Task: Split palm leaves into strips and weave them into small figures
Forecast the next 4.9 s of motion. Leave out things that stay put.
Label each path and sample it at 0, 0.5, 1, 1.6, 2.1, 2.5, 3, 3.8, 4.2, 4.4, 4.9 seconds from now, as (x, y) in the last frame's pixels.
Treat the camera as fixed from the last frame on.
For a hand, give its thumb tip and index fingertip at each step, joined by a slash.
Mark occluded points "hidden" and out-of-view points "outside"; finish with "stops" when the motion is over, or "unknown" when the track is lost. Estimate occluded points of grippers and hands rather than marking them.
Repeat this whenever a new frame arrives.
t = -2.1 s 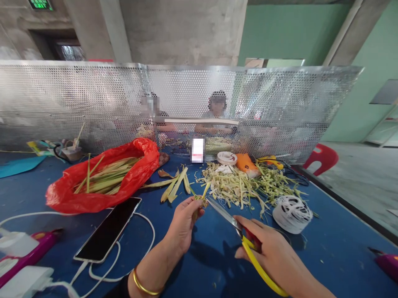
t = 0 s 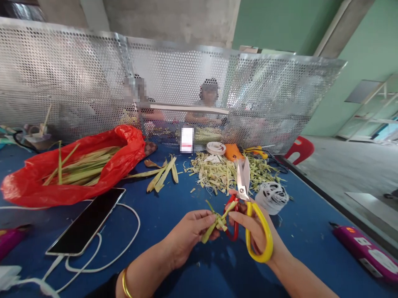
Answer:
scissors with yellow and red handles: (246, 203) (242, 206) (244, 205) (247, 206) (247, 205) (241, 213) (241, 215) (240, 218) (235, 223) (236, 223) (238, 220)
small woven palm leaf figure: (220, 222) (219, 225) (205, 205) (209, 212) (215, 222) (210, 218) (212, 223) (205, 205) (200, 204) (196, 203) (198, 199)
left hand: (219, 215)/(221, 226) (222, 220)/(224, 227) (206, 201)/(208, 204) (210, 202)/(202, 195) (219, 212)/(217, 211) (214, 209)/(210, 202) (216, 213)/(210, 203) (207, 201)/(208, 201) (205, 201)/(208, 198) (202, 198)/(202, 197) (205, 204)/(204, 196)
right hand: (231, 211)/(229, 194) (227, 213)/(227, 198) (236, 212)/(231, 195) (230, 210)/(234, 193) (229, 209)/(234, 195) (225, 217)/(225, 201) (224, 217)/(225, 201) (226, 222)/(226, 204) (226, 239)/(223, 210) (227, 240)/(224, 210) (228, 229)/(229, 205)

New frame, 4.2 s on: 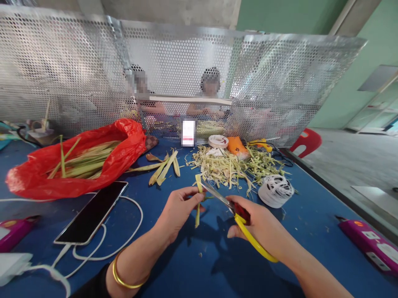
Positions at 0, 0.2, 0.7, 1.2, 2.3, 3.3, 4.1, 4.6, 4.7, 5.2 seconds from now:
scissors with yellow and red handles: (237, 216) (237, 216) (240, 212) (240, 211) (234, 218) (232, 218) (238, 210) (238, 207) (234, 212) (229, 216)
small woven palm leaf figure: (201, 197) (197, 196) (199, 192) (196, 188) (202, 192) (201, 195) (201, 196) (204, 195) (207, 200) (209, 201)
left hand: (207, 194)/(209, 191) (203, 191)/(203, 190) (206, 197)/(205, 189) (201, 191)/(199, 186) (207, 194)/(204, 190) (206, 193)/(205, 194) (206, 191)/(204, 191) (204, 194)/(199, 193) (206, 196)/(200, 196) (209, 199)/(202, 200)
right hand: (228, 231)/(225, 202) (229, 232)/(225, 203) (229, 222)/(230, 198) (230, 220)/(231, 196) (223, 225)/(221, 212) (222, 228)/(221, 212) (227, 213)/(225, 200) (225, 214)/(225, 196) (222, 216)/(222, 199) (220, 220)/(219, 202)

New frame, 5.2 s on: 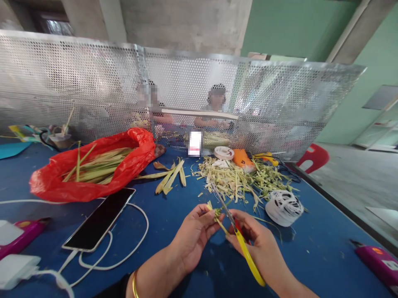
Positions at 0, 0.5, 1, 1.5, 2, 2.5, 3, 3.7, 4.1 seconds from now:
scissors with yellow and red handles: (237, 232) (241, 233) (248, 223) (245, 224) (249, 223) (259, 221) (259, 225) (255, 226) (250, 243)
small woven palm leaf figure: (216, 214) (217, 219) (209, 205) (193, 190) (196, 192) (226, 226) (241, 263) (217, 213) (207, 199)
left hand: (217, 212)/(210, 212) (211, 203)/(214, 214) (207, 201)/(206, 202) (196, 192)/(194, 190) (199, 192)/(194, 190) (232, 226)/(231, 229) (245, 258)/(249, 267) (218, 212)/(222, 215) (214, 203)/(211, 195)
right hand: (227, 235)/(226, 216) (235, 239)/(230, 216) (239, 228)/(239, 204) (238, 231)/(239, 207) (238, 228)/(241, 206) (239, 223)/(241, 206) (244, 235)/(235, 214) (246, 235)/(240, 208) (259, 253)/(229, 235)

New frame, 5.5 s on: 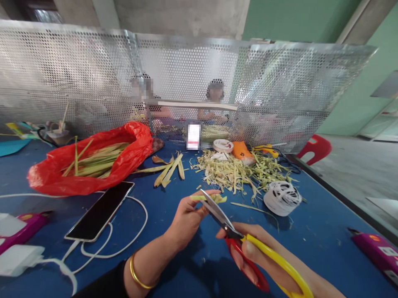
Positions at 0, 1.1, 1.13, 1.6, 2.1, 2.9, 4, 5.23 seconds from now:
scissors with yellow and red handles: (241, 238) (252, 233) (252, 233) (253, 242) (254, 244) (255, 243) (250, 211) (252, 210)
small woven palm leaf figure: (211, 199) (207, 210) (206, 211) (201, 227) (200, 225) (201, 225) (227, 214) (213, 197)
left hand: (216, 204)/(221, 198) (206, 205)/(219, 219) (206, 206)/(220, 222) (204, 225)/(206, 247) (202, 221)/(206, 240) (200, 223)/(211, 234) (227, 221)/(229, 213) (205, 195)/(215, 190)
right hand: (243, 242)/(223, 233) (248, 257)/(235, 219) (248, 258)/(234, 219) (254, 266)/(229, 234) (249, 261)/(238, 246) (257, 262)/(239, 243) (235, 217)/(237, 201) (242, 216)/(242, 197)

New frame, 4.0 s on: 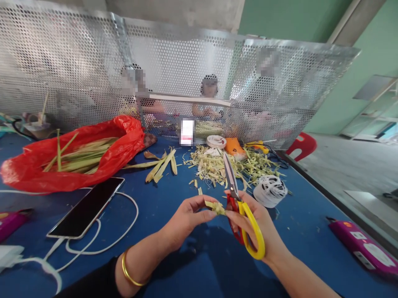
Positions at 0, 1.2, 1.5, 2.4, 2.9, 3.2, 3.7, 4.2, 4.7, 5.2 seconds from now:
scissors with yellow and red handles: (239, 204) (241, 203) (235, 209) (228, 219) stops
small woven palm leaf figure: (218, 208) (204, 192) (197, 192) (192, 189) (193, 194) (194, 195) (197, 194) stops
left hand: (217, 214)/(219, 206) (195, 189)/(206, 184) (200, 189)/(191, 188) (199, 194)/(186, 192) (201, 198)/(190, 198) (205, 200)/(193, 200) (203, 196)/(195, 186) stops
right hand: (225, 210)/(227, 195) (231, 209)/(232, 191) (226, 214)/(227, 193) (219, 228)/(219, 203) (220, 228)/(219, 210) (218, 229)/(218, 210) (220, 230)/(221, 201) (220, 230)/(221, 203) (222, 228)/(219, 206) (225, 225)/(220, 206)

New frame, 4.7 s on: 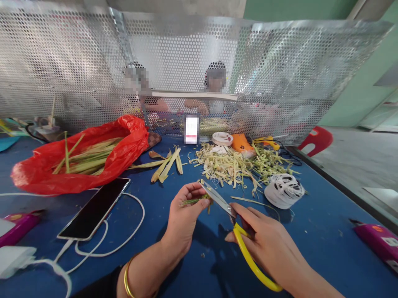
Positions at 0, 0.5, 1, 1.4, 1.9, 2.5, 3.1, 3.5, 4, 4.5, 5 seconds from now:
scissors with yellow and red handles: (236, 221) (238, 221) (238, 210) (237, 211) (239, 210) (241, 209) (240, 213) (247, 209) (243, 211) (236, 216) (237, 220)
small woven palm leaf figure: (204, 196) (205, 196) (206, 198) (204, 196) (208, 202) (198, 208) (215, 207) (224, 220) (217, 206) (200, 188) (200, 190)
left hand: (211, 197)/(202, 187) (210, 198)/(202, 187) (205, 188)/(205, 189) (203, 193)/(202, 197) (204, 190)/(211, 198) (196, 185)/(207, 194) (220, 209)/(217, 201) (227, 212)/(224, 213) (223, 211)/(220, 209) (204, 190)/(204, 190) (206, 194)/(206, 190)
right hand: (231, 231)/(228, 207) (235, 227)/(228, 208) (246, 215)/(240, 198) (245, 217)/(238, 201) (234, 219)/(229, 198) (232, 220)/(231, 200) (230, 221)/(232, 197) (232, 218)/(232, 197) (230, 219)/(231, 198) (228, 229)/(229, 198) (228, 231)/(225, 202)

